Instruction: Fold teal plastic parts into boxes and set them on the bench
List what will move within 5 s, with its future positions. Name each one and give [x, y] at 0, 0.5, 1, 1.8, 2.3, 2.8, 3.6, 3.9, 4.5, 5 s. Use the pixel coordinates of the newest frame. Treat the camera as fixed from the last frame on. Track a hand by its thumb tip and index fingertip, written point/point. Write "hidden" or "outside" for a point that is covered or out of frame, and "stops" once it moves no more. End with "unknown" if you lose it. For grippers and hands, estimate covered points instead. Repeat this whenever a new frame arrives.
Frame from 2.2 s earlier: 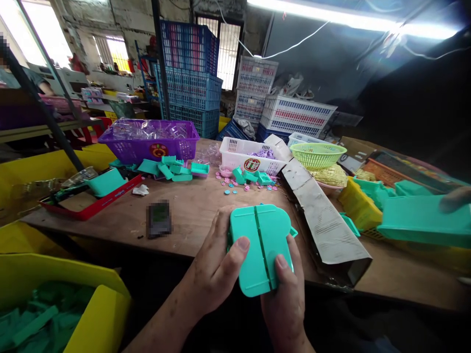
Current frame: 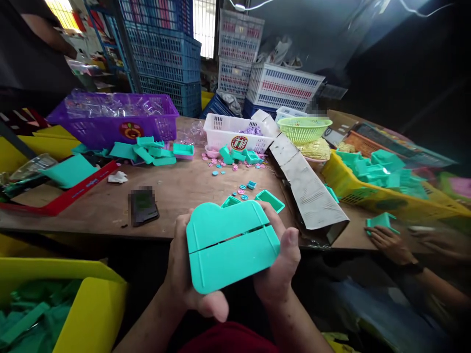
teal plastic box half: [235, 261] [237, 252] [262, 238] [256, 236] [243, 256] [231, 263] [247, 278] [251, 283] [245, 275] [244, 266]
teal plastic box half with rounded tab: [224, 224] [228, 220] [251, 209] [248, 211] [241, 229] [240, 235] [238, 245] [242, 248] [239, 244] [242, 235]
right hand: [291, 221]/[247, 205] [289, 219]/[245, 208] [309, 203]/[265, 197] [272, 214]/[250, 207] [271, 246]/[258, 204] [252, 293]/[240, 230] [281, 236]/[251, 215] [288, 234]/[253, 224] [274, 234]/[254, 228] [271, 234]/[255, 225]

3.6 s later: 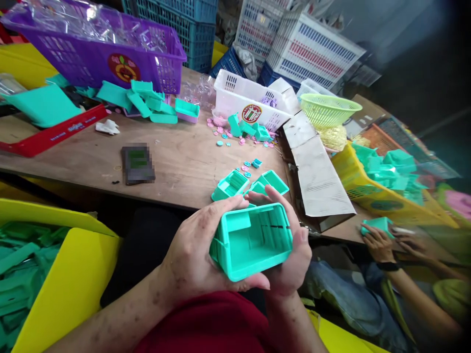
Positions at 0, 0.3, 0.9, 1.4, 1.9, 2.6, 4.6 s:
teal plastic box half: [256, 257] [260, 262] [253, 254] [252, 244] [253, 247] [250, 239] [240, 286]
teal plastic box half with rounded tab: [249, 222] [252, 226] [248, 221] [253, 212] [254, 215] [247, 212] [241, 239]
left hand: [275, 296]/[245, 201] [284, 302]/[248, 210] [272, 295]/[245, 205] [243, 237]/[243, 192] [235, 232]/[242, 195] [256, 254]/[237, 206] [269, 250]/[230, 246]
right hand: [303, 220]/[267, 192] [309, 218]/[267, 202] [293, 216]/[266, 206] [287, 216]/[268, 203] [289, 224]/[269, 206] [287, 220]/[264, 197] [290, 246]/[249, 206]

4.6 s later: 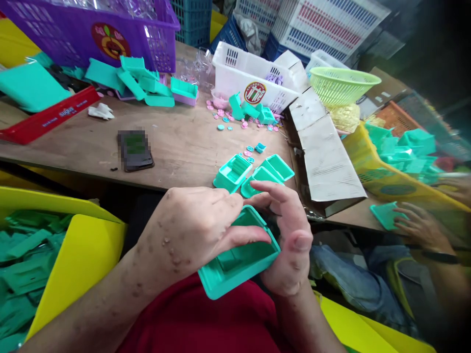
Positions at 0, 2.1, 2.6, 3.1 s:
teal plastic box half: [241, 269] [257, 215] [248, 206] [239, 198]
teal plastic box half with rounded tab: [243, 222] [264, 190] [264, 178] [263, 165]
left hand: [273, 233]/[231, 230] [239, 215]/[245, 187] unknown
right hand: [298, 227]/[251, 188] [280, 196]/[251, 197] unknown

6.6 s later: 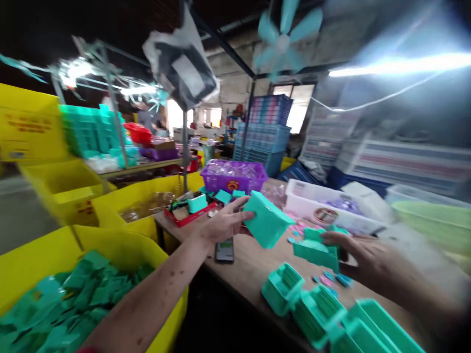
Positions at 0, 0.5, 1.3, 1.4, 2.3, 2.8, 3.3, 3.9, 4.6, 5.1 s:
teal plastic box half: [265, 219] [320, 316] [308, 325] [312, 325] [314, 324] [314, 323] outside outside outside outside
teal plastic box half with rounded tab: hidden [364, 312] [349, 333] [353, 335] [352, 336] [349, 333] outside outside [345, 326] [355, 337]
left hand: [257, 213]/[258, 202] [304, 298]/[306, 266] outside/[288, 273] outside/[291, 274] outside/[295, 275] outside/[312, 292] outside/[305, 294] outside/[309, 293] outside/[324, 304] outside/[330, 317]

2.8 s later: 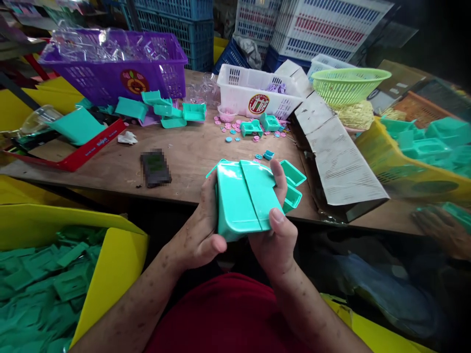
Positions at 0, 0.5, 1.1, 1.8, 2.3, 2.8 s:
teal plastic box half: [234, 201] [242, 237] [242, 237] [264, 221] [274, 227] [294, 231]
teal plastic box half with rounded tab: [262, 193] [264, 208] [266, 211] [259, 190] [266, 194] [279, 200]
left hand: [232, 239]/[233, 176] [236, 279]/[225, 181] [239, 281]/[229, 177] [273, 253]/[243, 181] [289, 263]/[248, 189] [294, 260]/[268, 188]
right hand: [269, 208]/[269, 157] [281, 233]/[258, 170] [284, 236]/[259, 174] [308, 203]/[272, 179] [324, 197]/[277, 183] [344, 191]/[287, 177]

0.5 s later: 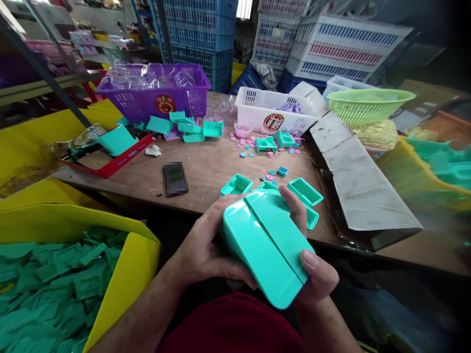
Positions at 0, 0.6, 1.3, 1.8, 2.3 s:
teal plastic box half: [259, 255] [259, 255] [280, 240] [291, 248] [311, 254]
teal plastic box half with rounded tab: [281, 227] [284, 230] [276, 208] [283, 213] [295, 220]
left hand: [251, 298]/[243, 197] [254, 301]/[247, 194] [290, 275]/[261, 198] [308, 288]/[265, 206] [312, 286]/[285, 208]
right hand: [299, 255]/[275, 189] [303, 258]/[276, 193] [327, 227]/[288, 198] [344, 222]/[294, 203] [368, 216]/[303, 197]

